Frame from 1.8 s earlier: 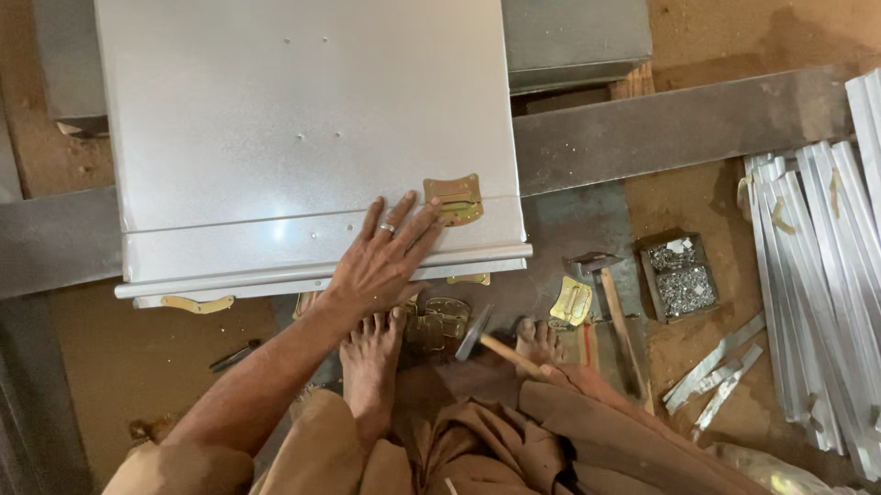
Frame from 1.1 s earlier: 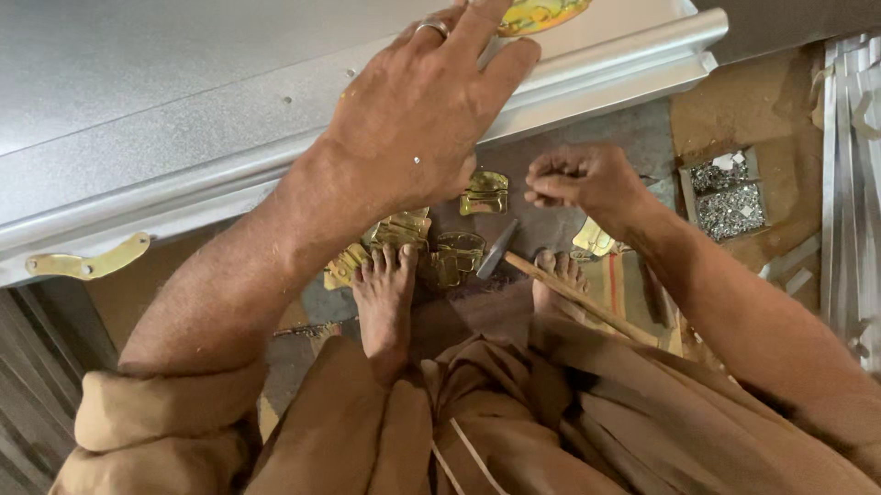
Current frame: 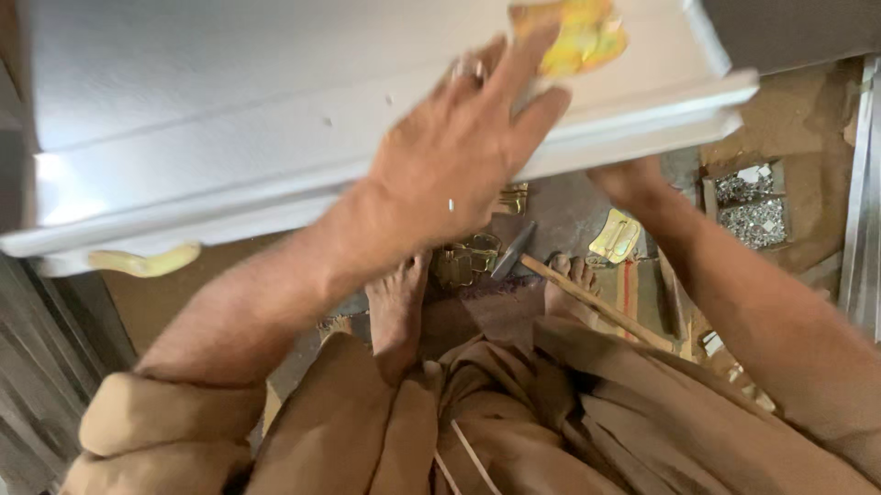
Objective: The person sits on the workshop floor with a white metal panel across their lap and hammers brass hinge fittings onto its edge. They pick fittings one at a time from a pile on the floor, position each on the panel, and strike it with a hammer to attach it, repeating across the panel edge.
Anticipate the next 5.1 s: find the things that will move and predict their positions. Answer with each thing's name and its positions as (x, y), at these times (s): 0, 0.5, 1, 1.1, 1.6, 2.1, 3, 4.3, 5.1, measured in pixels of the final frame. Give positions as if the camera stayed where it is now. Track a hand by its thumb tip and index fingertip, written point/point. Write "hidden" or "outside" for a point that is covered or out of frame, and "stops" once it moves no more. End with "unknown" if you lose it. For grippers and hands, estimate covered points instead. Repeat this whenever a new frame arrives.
white metal panel: (344, 96) (324, 83) (301, 70) (301, 70) (301, 70) (301, 70) (301, 70) outside outside
hammer with light wooden handle: (571, 287) (552, 260) (562, 115) (544, 116) (535, 104) (554, 109) (873, 218) outside (529, 279)
iridescent brass hinge: (571, 34) (509, 98) (511, 100) (509, 100) (514, 101) (519, 102) (516, 96) (515, 105) outside
left hand: (482, 147)/(552, 88) (471, 179)/(495, 147) (479, 176)/(499, 145) (480, 173)/(501, 145) (483, 183)/(503, 152) (485, 182)/(506, 150) (487, 177)/(505, 146) (453, 237)/(456, 143) (344, 92)/(359, 52)
right hand: (565, 147)/(561, 115) (601, 290)/(618, 275) (611, 187)/(626, 186) (597, 183)/(615, 186) (598, 178)/(618, 181) (612, 169)/(620, 190) (685, 182)/(669, 170) (747, 97)/(734, 127) (574, 288)/(589, 279)

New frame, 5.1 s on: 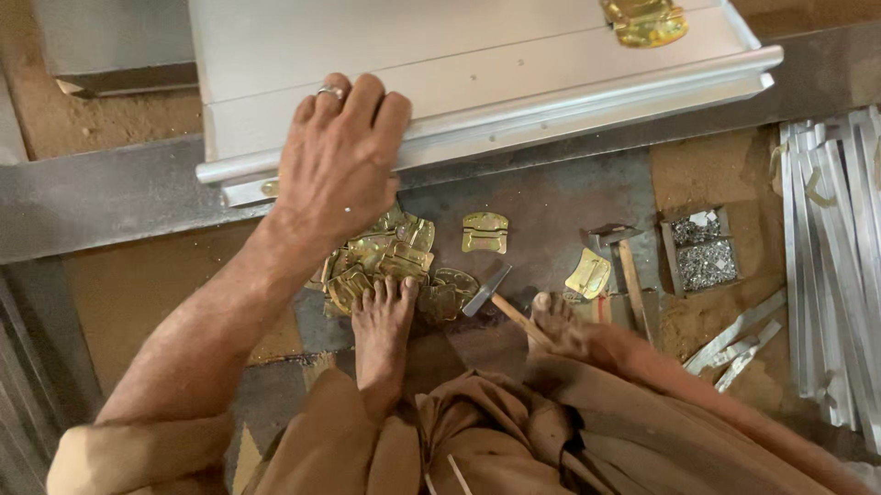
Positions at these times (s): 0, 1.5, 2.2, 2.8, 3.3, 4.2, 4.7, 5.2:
white metal panel: (461, 76) (494, 111) (494, 111) (494, 111) (494, 111) (448, 41) outside outside
hammer with light wooden handle: (516, 316) (545, 315) stops
hammer with dark wooden handle: (630, 279) (630, 279) (630, 279) (630, 279) (630, 279) (597, 219) (223, 161) (223, 158)
pale brass hinge: (589, 274) (479, 273) (487, 278) (482, 280) (365, 118) (367, 122) hidden hidden
iridescent brass hinge: (644, 19) (634, 65) stops
left hand: (368, 146)/(385, 116) (487, 256)/(480, 243) (455, 249)/(487, 252) (466, 275)/(472, 273) (352, 111)/(350, 101) (378, 199)/(386, 194) (373, 193)/(377, 189) (371, 196)/(376, 185)
right hand: (558, 324)/(571, 317) (562, 284)/(559, 274) (540, 274)/(536, 285) (493, 290)/(481, 291) (513, 272)/(508, 278) (618, 247)/(636, 209) (246, 194)/(257, 198) (246, 199)/(268, 193)

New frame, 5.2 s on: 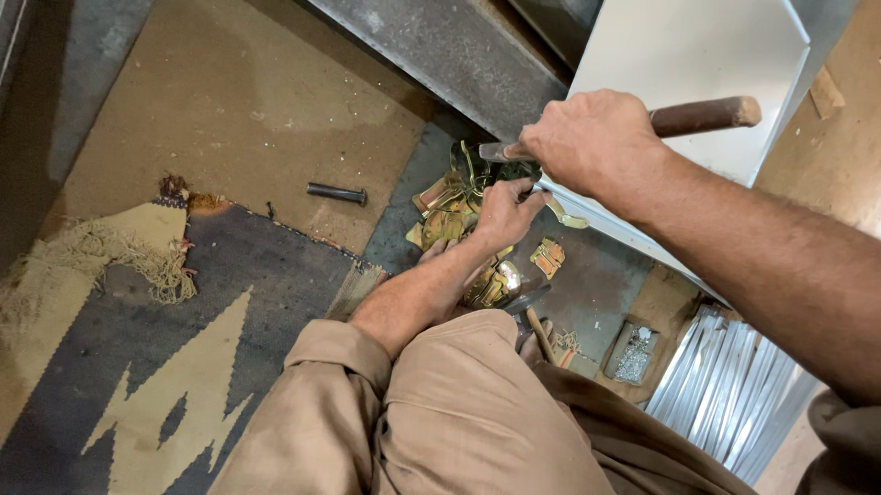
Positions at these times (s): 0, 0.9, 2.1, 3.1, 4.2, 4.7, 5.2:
white metal panel: (695, 96) (695, 104) (701, 203) (716, 209) (739, 222) (789, 234) (874, 224)
hammer with dark wooden handle: (619, 131) (660, 147) (666, 323) (692, 328) stops
pale brass hinge: hidden hidden (601, 165) (640, 175) (612, 167) (661, 156) (633, 153)
left hand: (546, 195)/(541, 188) (547, 201)/(539, 193) (572, 179)/(598, 154) (640, 121)/(659, 79) (560, 260)/(593, 193) (601, 187)/(625, 186) (661, 142)/(718, 134)
right hand: (552, 149)/(552, 153) (575, 155)/(564, 157) (584, 307)/(581, 308) (584, 309)/(576, 296) (552, 297)/(543, 295) (576, 261)/(568, 261) (594, 177)/(608, 169)

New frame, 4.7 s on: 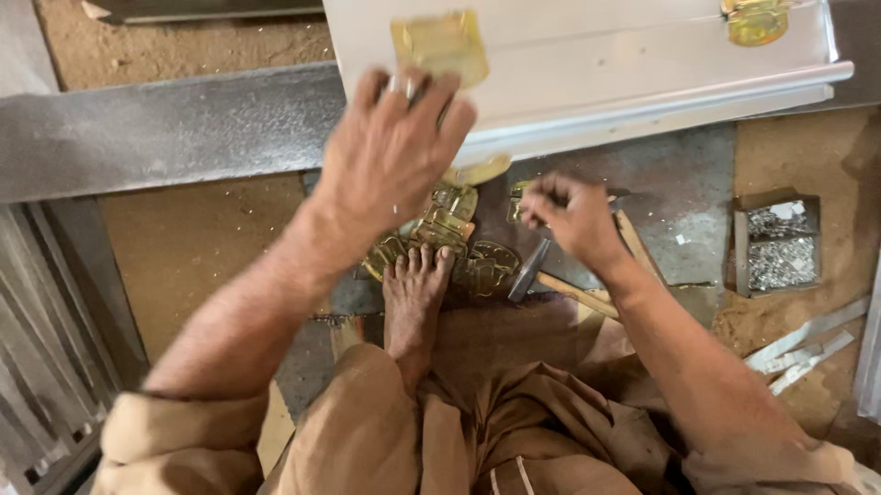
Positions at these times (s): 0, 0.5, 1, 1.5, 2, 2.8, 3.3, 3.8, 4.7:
white metal panel: (585, 66) (529, 17) (518, 52) (484, 58) stops
hammer with light wooden handle: (571, 292) (571, 292) (570, 287) (562, 189) (504, 116) (506, 113) (490, 128) (504, 121) (594, 296)
pale brass hinge: (440, 49) (431, 64) (422, 75) stops
left hand: (424, 132)/(442, 113) (370, 64)/outside (412, 164)/(427, 138) (445, 154)/(434, 114) (424, 107)/(430, 97) (422, 104)/(430, 97) (417, 104)/(430, 100) (423, 109)/(431, 104) (387, 115)/(360, 51)
right hand: (528, 200)/(525, 202) (456, 103)/(466, 81) (602, 310)/(607, 292) (579, 228)/(597, 236) (530, 162)/(553, 162) (532, 153)/(537, 197) (520, 158)/(543, 171) (539, 154)/(552, 172) (619, 303)/(631, 309)

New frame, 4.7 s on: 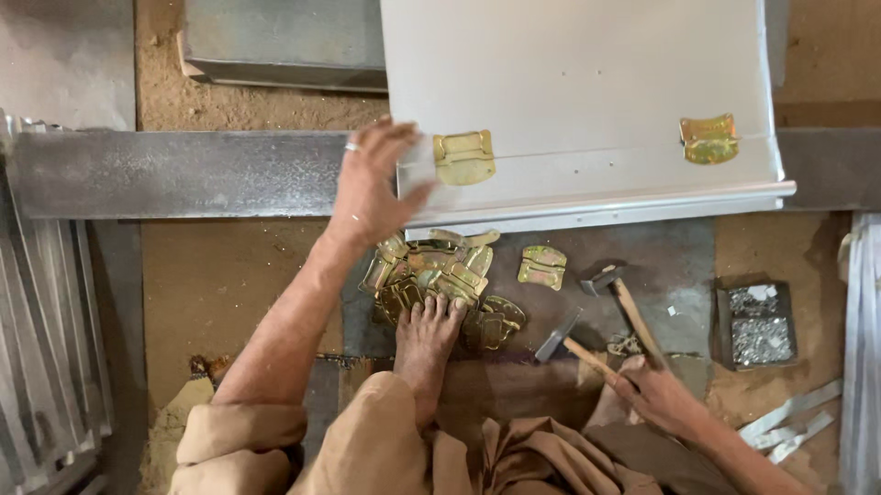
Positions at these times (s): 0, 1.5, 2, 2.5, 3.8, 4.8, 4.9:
white metal panel: (581, 107) (618, 152) (617, 161) (601, 166) (578, 131) stops
hammer with light wooden handle: (595, 362) (616, 378) (622, 367) (549, 212) (517, 210) (492, 231) (503, 210)
pale brass hinge: (464, 157) (502, 149) (498, 161) (499, 158) stops
left hand: (431, 186)/(418, 135) (449, 212)/(477, 191) (464, 238)/(475, 202) (495, 232)/(475, 165) (497, 229)/(474, 158) (498, 229)/(457, 136) (500, 227)/(456, 133)
right hand: (617, 370)/(627, 378) (565, 317)/(578, 320) (636, 387)/(645, 372) (564, 250)/(587, 258) (544, 245)/(564, 244) (521, 253)/(534, 233) (533, 239)/(547, 250)

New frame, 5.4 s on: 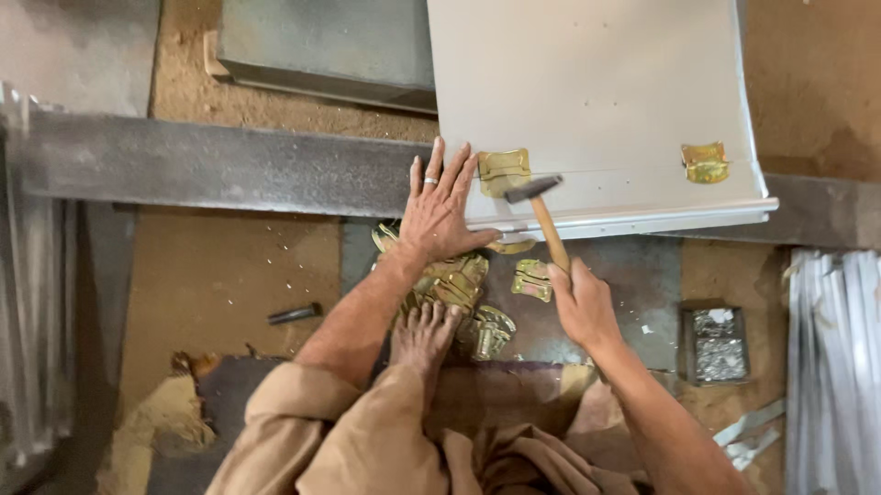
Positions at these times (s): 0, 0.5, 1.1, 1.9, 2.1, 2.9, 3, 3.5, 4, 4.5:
white metal panel: (592, 113) (604, 135) (633, 171) (641, 170) (620, 175) (596, 194) (596, 190) (585, 180) stops
hammer with light wooden handle: (548, 228) (588, 342) (588, 342) (588, 342) (588, 342) (577, 323) (581, 276) (561, 201) (583, 204) (546, 216)
pale brass hinge: (504, 172) (507, 177) (507, 179) (546, 135) (505, 168) (480, 208) (479, 208) (486, 209) stops
left hand: (497, 237)/(470, 149) (493, 175)/(491, 155) (474, 234)/(524, 200) (492, 189)/(550, 152) (468, 224)/(519, 203) (464, 266)/(493, 238) (457, 300)/(489, 235) (500, 253)/(474, 200) stops
right hand: (555, 269)/(566, 277) (594, 359)/(585, 351) (529, 331)/(528, 334) (497, 196)/(500, 179) (547, 248)/(545, 239) (578, 359)/(578, 367) (584, 324)/(598, 339) (558, 243)/(574, 251) (578, 238)/(583, 250) (551, 254)/(569, 261)

